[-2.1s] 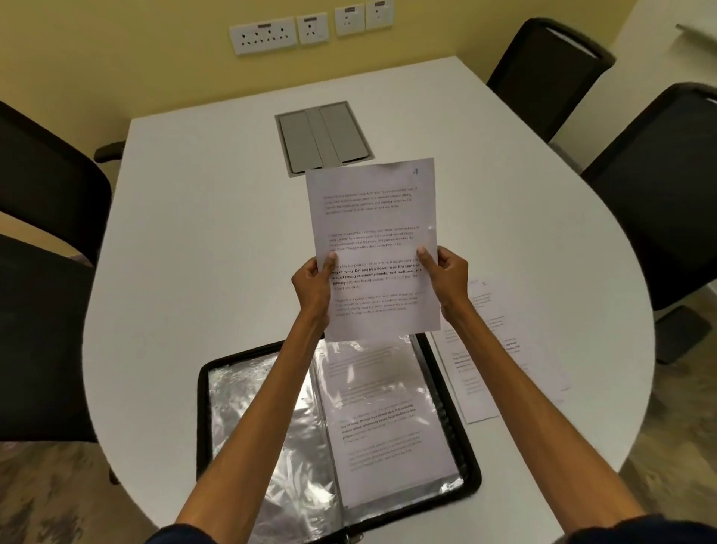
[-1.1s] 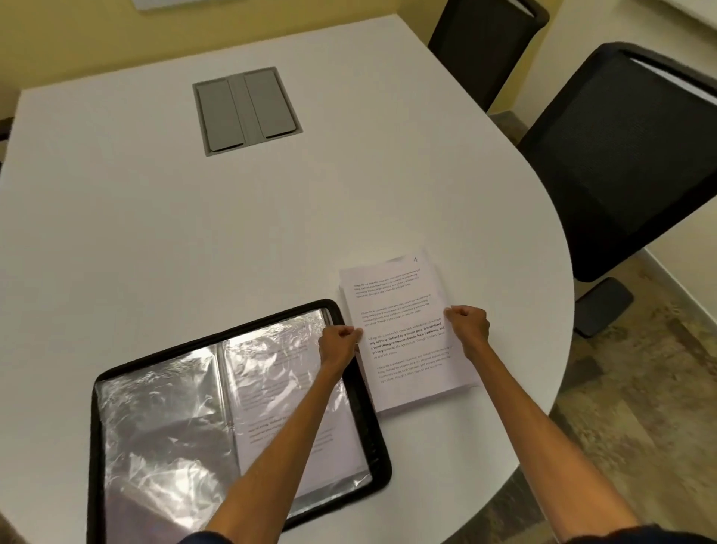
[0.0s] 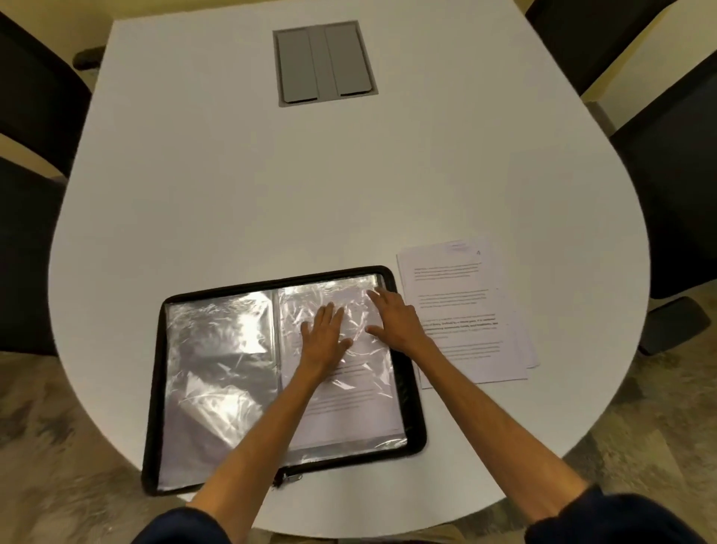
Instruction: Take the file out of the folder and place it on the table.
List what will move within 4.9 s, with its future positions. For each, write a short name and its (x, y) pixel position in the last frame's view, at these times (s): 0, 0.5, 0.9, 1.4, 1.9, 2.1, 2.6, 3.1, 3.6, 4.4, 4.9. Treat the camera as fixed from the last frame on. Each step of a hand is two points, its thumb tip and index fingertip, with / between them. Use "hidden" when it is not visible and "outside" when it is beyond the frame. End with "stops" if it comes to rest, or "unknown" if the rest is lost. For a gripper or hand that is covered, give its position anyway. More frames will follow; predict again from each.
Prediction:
left hand: (350, 339)/(340, 307) (344, 349)/(326, 315) (311, 339)/(287, 310) (174, 362)/(163, 347) (227, 380)/(221, 350) (264, 359)/(260, 331) (304, 361)/(301, 321) (306, 359)/(305, 322) (307, 352)/(302, 319) (300, 302)/(301, 285) (312, 290)/(309, 303)
right hand: (367, 328)/(371, 290) (353, 329)/(351, 319) (293, 303)/(299, 291) (250, 379)/(254, 348) (287, 359)/(285, 337) (326, 343)/(330, 318) (349, 338)/(358, 298) (346, 304)/(350, 284) (356, 296)/(353, 298) (340, 296)/(344, 287) (342, 295)/(345, 294)

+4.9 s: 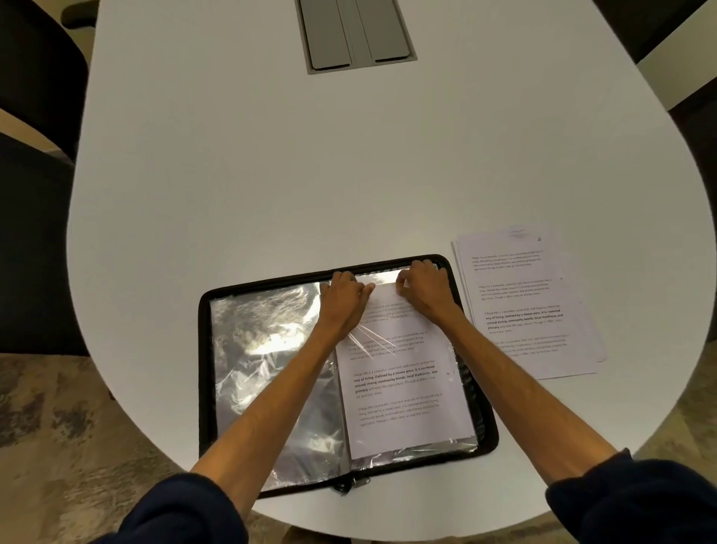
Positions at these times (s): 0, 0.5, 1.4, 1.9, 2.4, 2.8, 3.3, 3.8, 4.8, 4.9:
printed paper sheet: (402, 368) (402, 366) (385, 274) (403, 188) (499, 228) (523, 292) (520, 303) stops
left hand: (370, 282)/(363, 296) (370, 299)/(364, 284) (345, 205)/(333, 195) (355, 189)/(354, 196) (444, 219)/(441, 232) (478, 287)/(473, 298) (484, 301)/(476, 309) (436, 273)/(434, 273) (396, 326)/(375, 299) (415, 328)/(381, 305)
right hand: (399, 287)/(400, 285) (392, 300)/(397, 283) (403, 233)/(413, 241) (457, 166)/(455, 162) (557, 222)/(554, 224) (578, 282)/(575, 280) (572, 297)/(572, 293) (524, 268)/(529, 258) (409, 309)/(408, 296) (400, 309)/(400, 297)

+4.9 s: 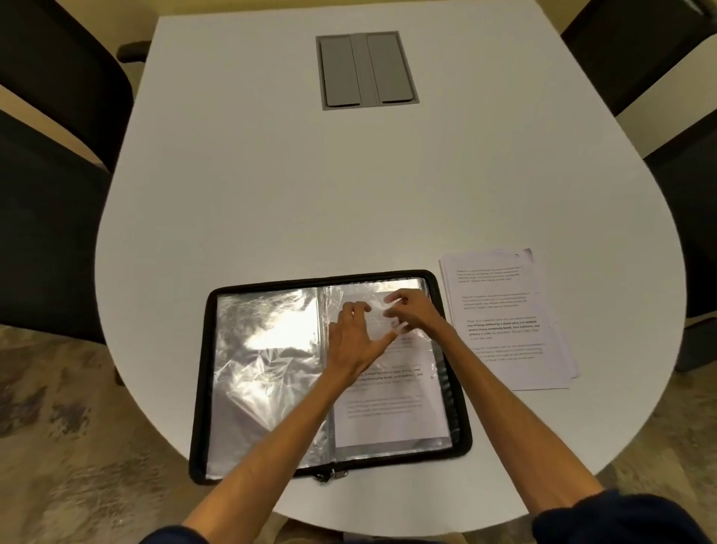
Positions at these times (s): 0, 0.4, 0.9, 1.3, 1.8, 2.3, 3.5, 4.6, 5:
printed paper sheet: (388, 370) (388, 370) (388, 370) (388, 370) (388, 370) (388, 370) (366, 300) (390, 187) (448, 234)
left hand: (397, 329)/(369, 309) (337, 327)/(316, 308) (218, 357)/(203, 338) (285, 358)/(285, 337) (341, 312)/(338, 284) (343, 319)/(347, 295) (340, 258)/(332, 253) (337, 189)/(341, 201) (393, 233)/(403, 241)
right hand: (386, 314)/(387, 304) (346, 276)/(343, 279) (295, 373)/(297, 350) (324, 341)/(324, 332) (388, 309)/(391, 289) (389, 289)/(391, 291) (390, 228)/(388, 220) (433, 188)/(429, 195) (499, 234)/(496, 236)

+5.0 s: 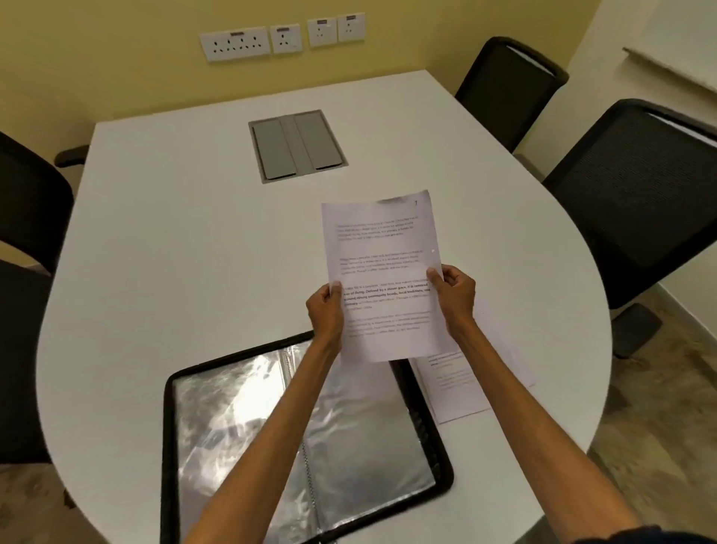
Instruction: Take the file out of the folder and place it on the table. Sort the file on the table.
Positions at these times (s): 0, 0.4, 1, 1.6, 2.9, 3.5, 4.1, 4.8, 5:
printed paper sheet: (387, 278) (445, 324) (456, 345) stops
left hand: (338, 286)/(348, 292) (405, 330)/(408, 333) (421, 352)/(422, 353) (372, 365)/(369, 352) (224, 469)/(195, 458) (210, 488)/(170, 496) (218, 476)/(180, 472) (269, 447)/(244, 424) (315, 472)/(285, 425)
right hand: (430, 270)/(429, 272) (489, 308)/(487, 308) (495, 334)/(498, 325) (419, 344)/(421, 331) (378, 418)/(392, 398) (400, 416)/(424, 412) (404, 414)/(421, 408) (338, 393)/(352, 371) (325, 378)/(338, 358)

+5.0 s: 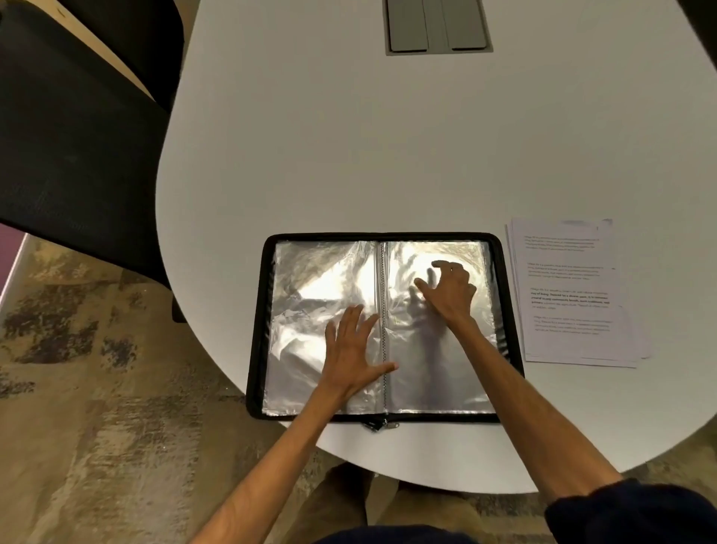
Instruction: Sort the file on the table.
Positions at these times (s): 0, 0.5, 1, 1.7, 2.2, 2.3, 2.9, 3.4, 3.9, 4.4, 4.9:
black zip folder with plastic sleeves: (383, 325) (383, 325) (383, 325) (374, 331) (351, 333) (341, 329) (307, 321) stops
left hand: (397, 360)/(373, 312) (300, 311)/(272, 299) (301, 310)/(272, 301) (288, 315)/(252, 296) (258, 313)/(234, 292) (249, 307)/(225, 283) (215, 305)/(197, 289) (248, 295)/(216, 277) (332, 289)/(312, 262) (426, 328)/(402, 290) (505, 291)/(488, 267)
right hand: (419, 281)/(435, 266) (466, 287)/(493, 277) (472, 286)/(499, 279) (490, 293)/(501, 283) (473, 285)/(473, 274) (463, 282)/(462, 271) (425, 275)/(429, 266) (405, 286)/(426, 273) (450, 286)/(466, 276) (434, 322)/(440, 298) (556, 280)/(572, 268)

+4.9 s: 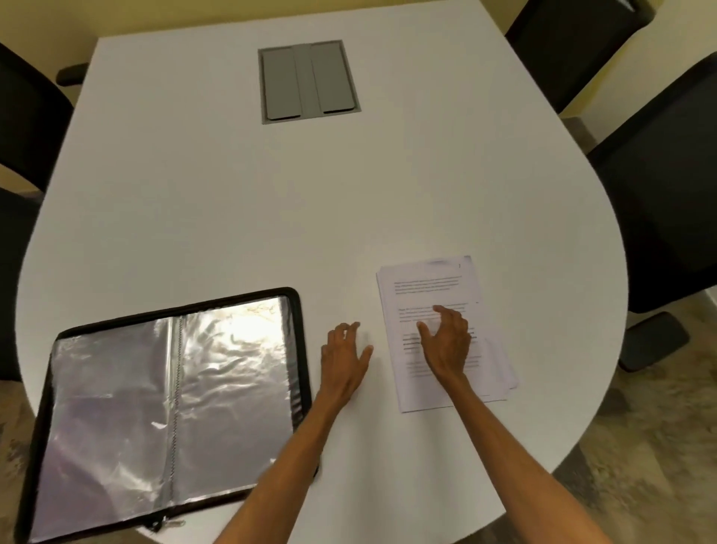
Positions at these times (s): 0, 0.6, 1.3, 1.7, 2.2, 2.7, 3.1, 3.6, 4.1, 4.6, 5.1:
printed paper sheet: (441, 332) (441, 332) (434, 334) (436, 333) (431, 332) (408, 312) (322, 280) (210, 251) (176, 244) (155, 240) (145, 242)
left hand: (370, 345)/(355, 322) (411, 350)/(387, 312) (412, 350)/(399, 329) (428, 341)/(407, 326) (399, 334)/(391, 331) (360, 310)/(359, 314) (272, 280)/(270, 282) (161, 253)/(150, 248) (135, 245)/(123, 243) (119, 247)/(101, 243) (154, 259)/(129, 245)
right hand: (421, 325)/(435, 310) (450, 328)/(477, 308) (450, 330)/(480, 308) (448, 330)/(479, 306) (444, 322)/(454, 311) (444, 302)/(449, 297) (362, 266)/(368, 265) (246, 238)/(255, 239) (209, 239)/(227, 224) (190, 240)/(197, 212) (181, 246)/(185, 229)

